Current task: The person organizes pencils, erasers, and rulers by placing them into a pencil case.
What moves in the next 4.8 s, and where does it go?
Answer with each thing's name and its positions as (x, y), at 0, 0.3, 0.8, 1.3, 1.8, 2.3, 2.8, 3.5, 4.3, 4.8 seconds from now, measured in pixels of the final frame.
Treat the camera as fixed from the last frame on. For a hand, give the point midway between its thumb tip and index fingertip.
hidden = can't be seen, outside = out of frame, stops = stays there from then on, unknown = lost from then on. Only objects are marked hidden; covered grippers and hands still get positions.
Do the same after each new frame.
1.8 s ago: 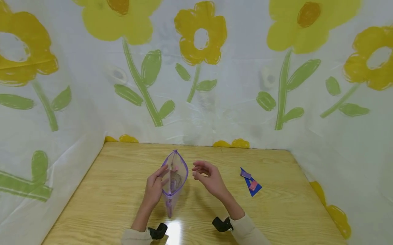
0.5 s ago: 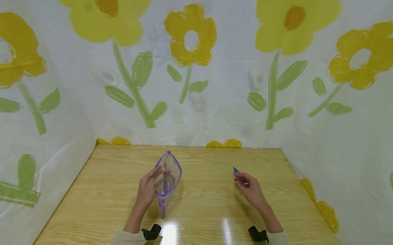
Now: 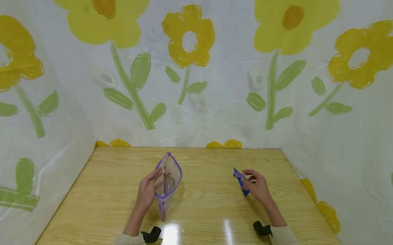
purple eraser: (238, 175) (238, 175) (238, 175) (238, 175) (238, 175) (239, 172) (234, 168) (221, 170) (201, 171) (189, 167)
right hand: (241, 176) (243, 175) (239, 178) (240, 179) (240, 178) (241, 175) (235, 171) (222, 172) (203, 173) (191, 170)

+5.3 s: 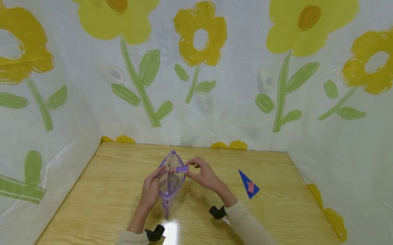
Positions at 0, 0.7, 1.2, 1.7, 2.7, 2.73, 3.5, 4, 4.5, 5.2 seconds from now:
purple eraser: (182, 169) (173, 180) hidden hidden hidden hidden hidden hidden hidden hidden
right hand: (183, 171) (174, 181) (175, 179) (189, 182) (235, 195) (237, 196) (254, 189) (251, 191) stops

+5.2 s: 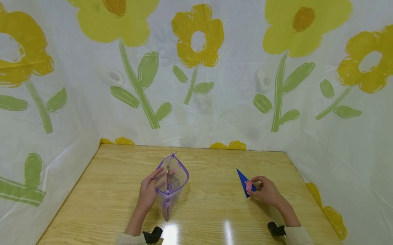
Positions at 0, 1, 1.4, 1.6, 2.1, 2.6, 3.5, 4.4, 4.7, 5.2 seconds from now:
pink eraser: (249, 186) (233, 187) (226, 187) (222, 186) (208, 178) (193, 171) (172, 176) (167, 189) stops
right hand: (249, 189) (232, 190) (225, 190) (222, 189) (207, 181) (192, 173) (171, 177) (197, 181) (210, 185) (236, 183)

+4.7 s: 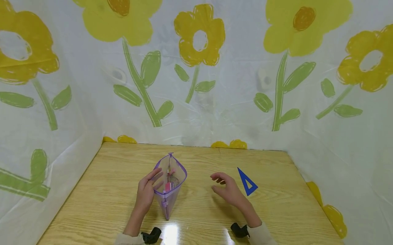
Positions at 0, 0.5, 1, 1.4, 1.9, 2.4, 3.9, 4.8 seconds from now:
blue triangle ruler: (247, 183) (247, 183) (247, 183) (246, 183) (247, 189) (246, 190) (224, 174) (187, 165)
right hand: (211, 183) (236, 181) (247, 182) (247, 185) (247, 188) (245, 190) (220, 171) (184, 161)

